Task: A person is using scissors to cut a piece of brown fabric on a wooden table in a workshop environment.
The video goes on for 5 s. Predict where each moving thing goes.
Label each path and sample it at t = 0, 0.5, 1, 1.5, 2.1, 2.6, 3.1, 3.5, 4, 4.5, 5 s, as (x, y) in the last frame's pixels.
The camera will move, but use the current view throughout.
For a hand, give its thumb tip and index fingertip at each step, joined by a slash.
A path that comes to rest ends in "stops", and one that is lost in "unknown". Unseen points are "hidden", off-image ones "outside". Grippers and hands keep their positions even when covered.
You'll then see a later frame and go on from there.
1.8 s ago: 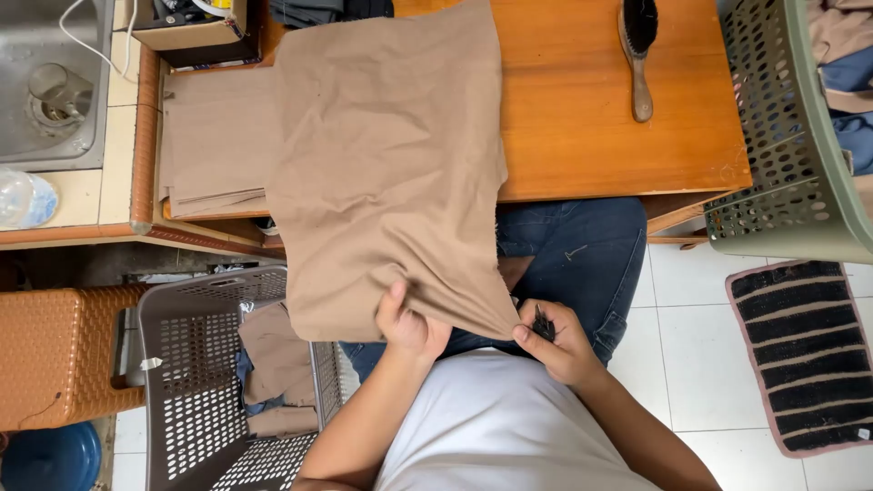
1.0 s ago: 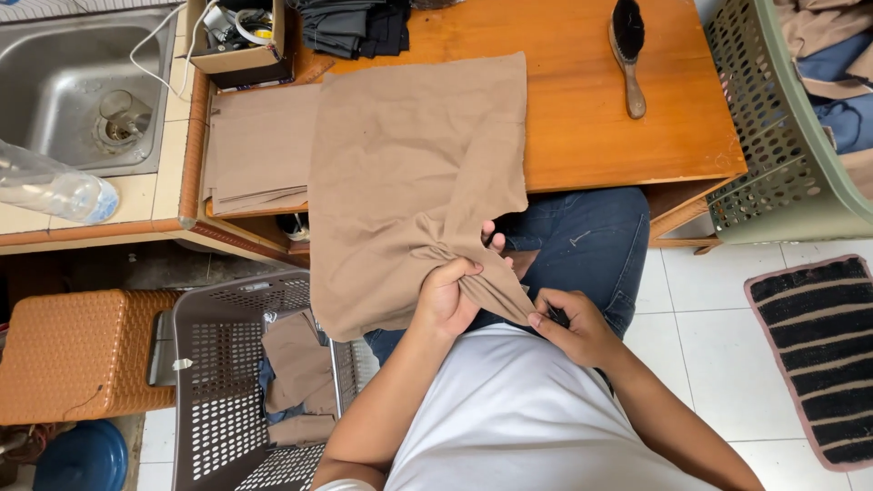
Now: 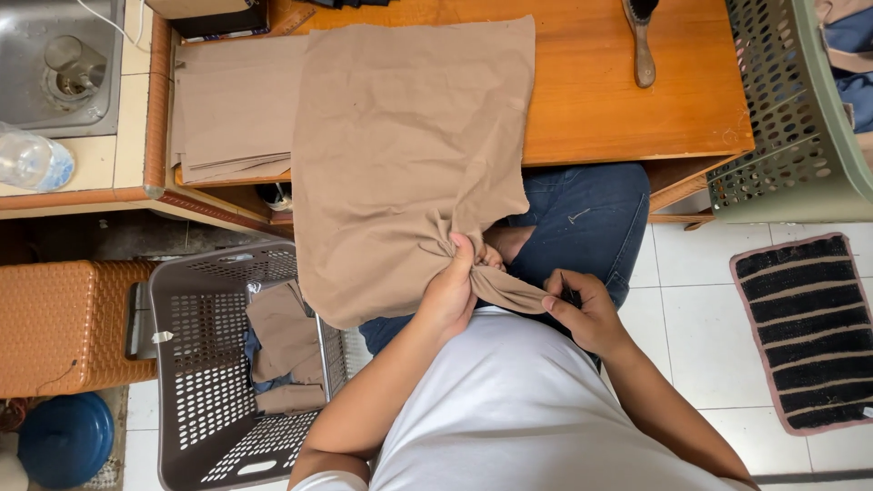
small black thread snips: (570, 296) (596, 272) (548, 268) (535, 264) (534, 265) (531, 263) stops
left hand: (450, 233)/(484, 261) (518, 274)/(517, 257) (520, 269)/(527, 265) (523, 268)/(530, 266) (527, 264)/(536, 266) (530, 269)/(537, 269) (525, 269)/(533, 269) (529, 268)/(534, 274) (521, 274)/(527, 276) (529, 272)/(534, 276) (519, 273)/(527, 266)
right hand: (544, 296)/(554, 308) (593, 269)/(572, 269) (571, 250)/(549, 271) (551, 246)/(552, 285) (551, 244)/(552, 282) (548, 239)/(555, 285) (545, 239)/(556, 286) (542, 239)/(555, 285) stops

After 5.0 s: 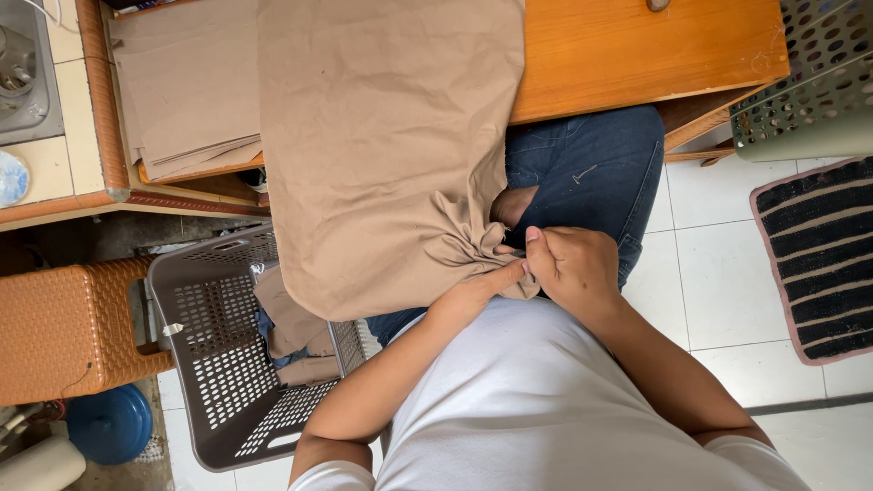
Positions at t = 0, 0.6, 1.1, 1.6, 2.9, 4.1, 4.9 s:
small black thread snips: (522, 254) (535, 245) (534, 242) (530, 247) (528, 246) (543, 247) (561, 258)
left hand: (518, 257)/(527, 245) (517, 247)/(521, 233) (518, 243)/(522, 236) (524, 241)/(522, 232) (525, 242)/(526, 233) (518, 242)/(523, 230) (479, 223)/(497, 214)
right hand: (536, 222)/(554, 272) (554, 212)/(567, 267) (553, 212)/(560, 266) (544, 215)/(556, 267) (546, 216)/(557, 268) (520, 240)/(523, 248) (518, 246)/(525, 259)

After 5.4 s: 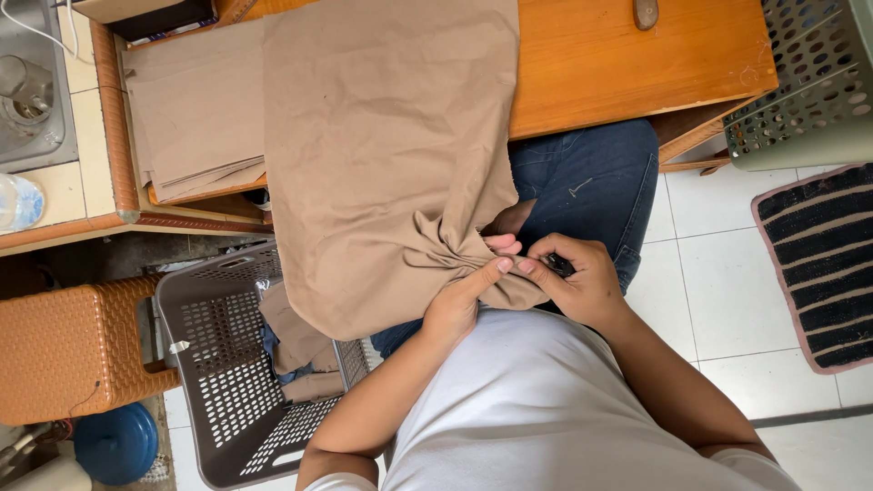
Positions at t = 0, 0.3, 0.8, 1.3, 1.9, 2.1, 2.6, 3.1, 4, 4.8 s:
small black thread snips: (558, 265) (559, 264) (560, 257) (559, 265) (525, 253) stops
left hand: (507, 259)/(506, 233) (514, 256)/(514, 234) (512, 255)/(507, 232) (514, 258)/(510, 233) (513, 256)/(511, 239) (519, 256)/(515, 239) (513, 257)/(515, 245) (516, 256)/(518, 243) stops
right hand: (521, 256)/(528, 265) (526, 251)/(527, 267) (529, 242)/(530, 260) (530, 250)/(531, 261) (544, 235)/(538, 259) (539, 233)/(540, 263) (539, 231)/(542, 268) (543, 229)/(544, 270) stops

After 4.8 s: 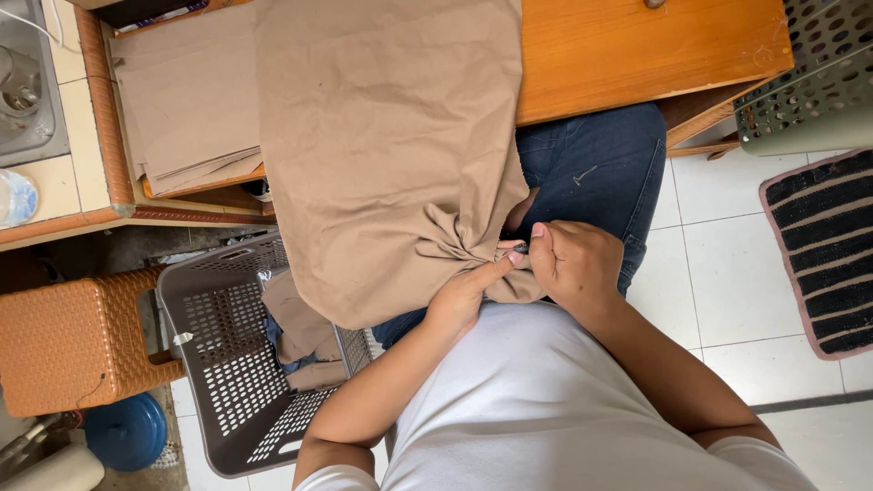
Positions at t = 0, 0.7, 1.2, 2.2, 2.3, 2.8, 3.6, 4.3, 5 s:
left hand: (525, 252)/(526, 238) (527, 256)/(526, 241) (531, 255)/(532, 239) (530, 257)/(531, 241) (531, 258)/(532, 240) (510, 237)/(505, 221) (520, 241)/(521, 225) (527, 245)/(528, 229) (524, 244)/(528, 232)
right hand: (545, 219)/(554, 267) (540, 222)/(554, 268) (539, 222)/(552, 268) (537, 221)/(554, 269) (542, 219)/(556, 269) (552, 214)/(561, 265) (544, 212)/(553, 264) (544, 212)/(553, 264) (554, 205)/(534, 248)

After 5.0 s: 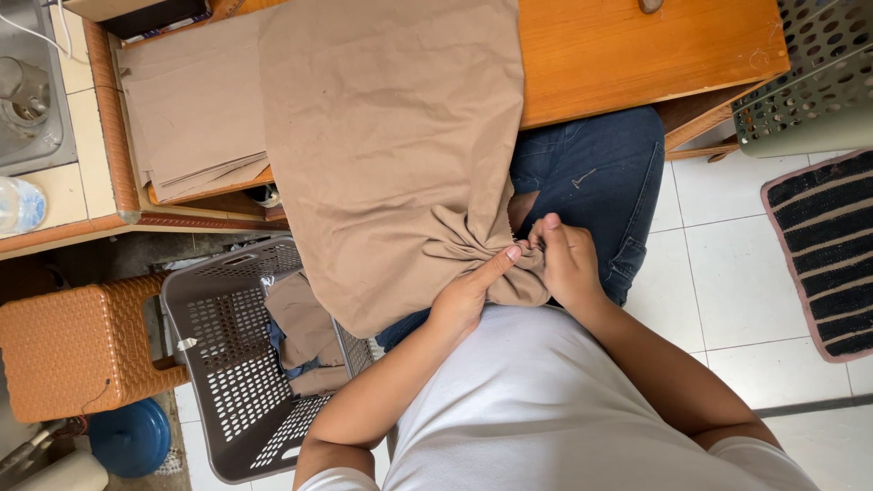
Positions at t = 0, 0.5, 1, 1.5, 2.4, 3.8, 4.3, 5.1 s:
large brown fabric piece: (393, 157) (397, 151) (402, 131) (408, 102) (390, 83) (417, 112) (410, 102) (418, 111)
small black thread snips: (537, 245) (556, 241) (577, 224) (591, 207) (618, 133) (606, 140) (605, 127) (527, 138)
left hand: (522, 247)/(527, 235) (463, 261)/(490, 233) (478, 306)/(482, 311) (554, 161)/(529, 144) (466, 121)/(457, 112) (502, 143)/(498, 131) (522, 148)/(489, 136) (517, 152)/(482, 141)
right hand: (552, 208)/(533, 251) (515, 243)/(519, 228) (551, 230)/(538, 219) (552, 217)/(536, 216) (583, 140)/(578, 149) (577, 129)/(561, 152) (561, 156)/(583, 107) (550, 108)/(552, 158)

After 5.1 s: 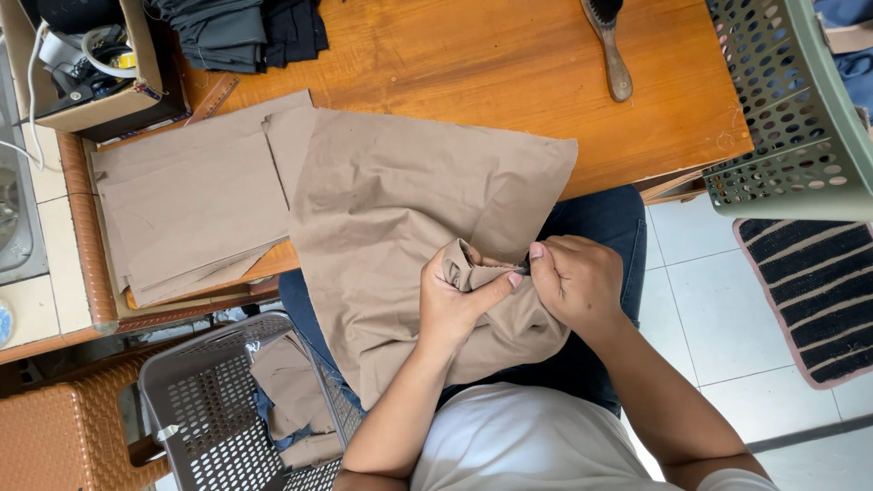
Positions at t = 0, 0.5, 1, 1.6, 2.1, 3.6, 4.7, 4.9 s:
left hand: (516, 278)/(479, 266) (519, 279)/(484, 270) (524, 284)/(489, 272) (532, 289)/(501, 276) (535, 282)/(506, 271) (525, 281)/(494, 277) (530, 286)/(513, 285) (531, 285)/(515, 283)
right hand: (546, 243)/(551, 283) (550, 241)/(560, 288) (547, 240)/(564, 292) (535, 240)/(558, 294) (546, 235)/(564, 291) (552, 234)/(566, 289) (542, 249)/(571, 297) (543, 248)/(573, 297)

